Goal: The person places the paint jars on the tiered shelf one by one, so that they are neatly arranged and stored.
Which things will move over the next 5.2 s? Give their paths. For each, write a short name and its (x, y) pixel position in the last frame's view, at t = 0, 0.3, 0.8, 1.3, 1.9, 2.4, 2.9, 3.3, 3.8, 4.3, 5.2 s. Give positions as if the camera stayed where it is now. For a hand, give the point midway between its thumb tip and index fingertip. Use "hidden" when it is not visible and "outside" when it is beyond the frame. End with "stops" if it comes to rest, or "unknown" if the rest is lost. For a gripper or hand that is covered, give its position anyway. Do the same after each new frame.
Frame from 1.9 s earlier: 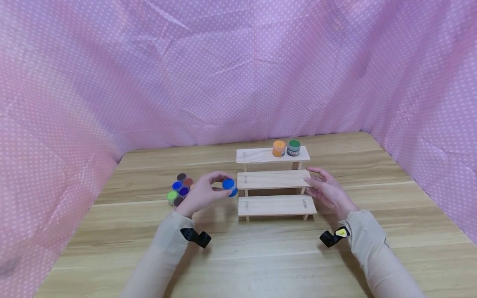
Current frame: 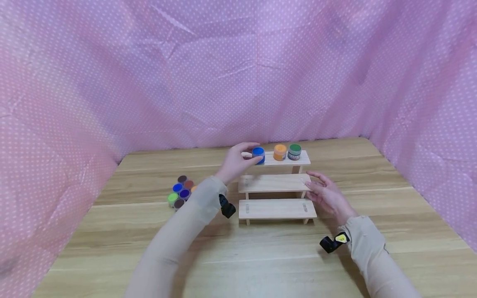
left hand: (260, 152) (266, 152) (269, 152) (269, 151) (267, 150) (259, 148) (243, 151) (229, 158) (217, 169) (210, 182) (206, 193)

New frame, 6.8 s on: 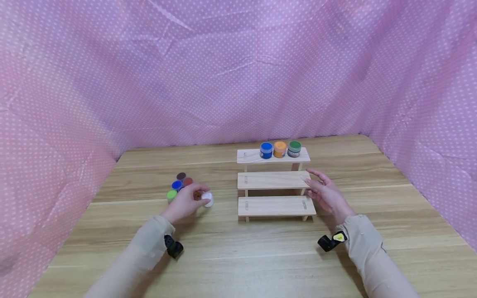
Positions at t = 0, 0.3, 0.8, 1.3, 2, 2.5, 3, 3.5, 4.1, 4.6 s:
white paint jar: (207, 199) (209, 200) (210, 203) (212, 204) (213, 206) (214, 204) (215, 196) (218, 189) (225, 179) (235, 171)
left hand: (206, 197) (207, 200) (210, 203) (212, 205) (212, 207) (212, 205) (213, 196) (215, 186) (223, 176) (233, 167)

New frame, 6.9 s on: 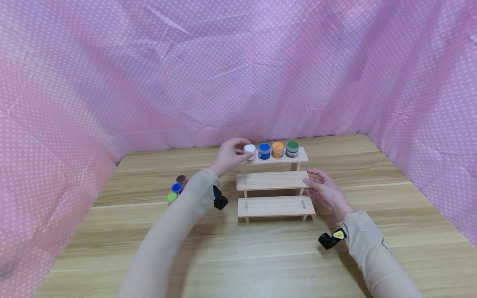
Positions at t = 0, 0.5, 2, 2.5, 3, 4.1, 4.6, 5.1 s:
left hand: (250, 150) (250, 150) (222, 158) (204, 170) (189, 182) (178, 204) stops

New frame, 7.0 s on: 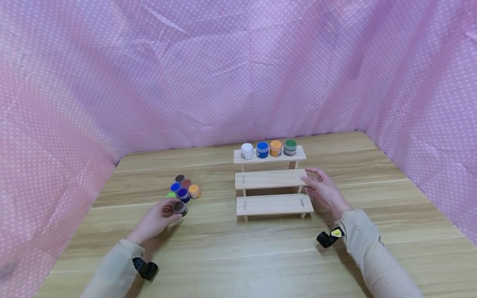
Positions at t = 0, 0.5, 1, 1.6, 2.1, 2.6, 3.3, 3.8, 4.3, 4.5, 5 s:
dark brown paint jar: (180, 209) (182, 211) (183, 212) (182, 210) (182, 209) (184, 205) (194, 198) (205, 196) (215, 191) (222, 186) (243, 175)
left hand: (177, 210) (180, 211) (180, 213) (179, 209) (180, 208) (182, 205) (192, 198) (203, 195) (214, 189) (221, 184) (242, 172)

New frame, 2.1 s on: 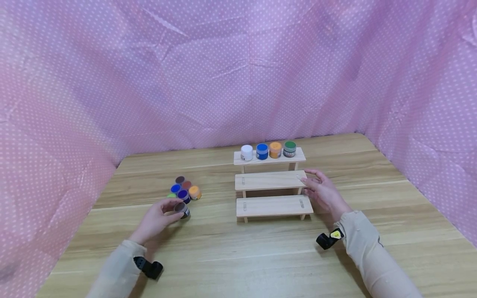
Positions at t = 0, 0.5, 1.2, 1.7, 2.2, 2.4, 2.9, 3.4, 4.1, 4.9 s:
dark brown paint jar: (182, 210) (185, 206) (195, 199) (205, 197) (216, 192) (223, 187) (243, 176) (264, 173) (283, 169) (292, 172)
left hand: (180, 209) (182, 206) (193, 199) (203, 196) (214, 190) (221, 185) (242, 173) (264, 171) (284, 167) (296, 172)

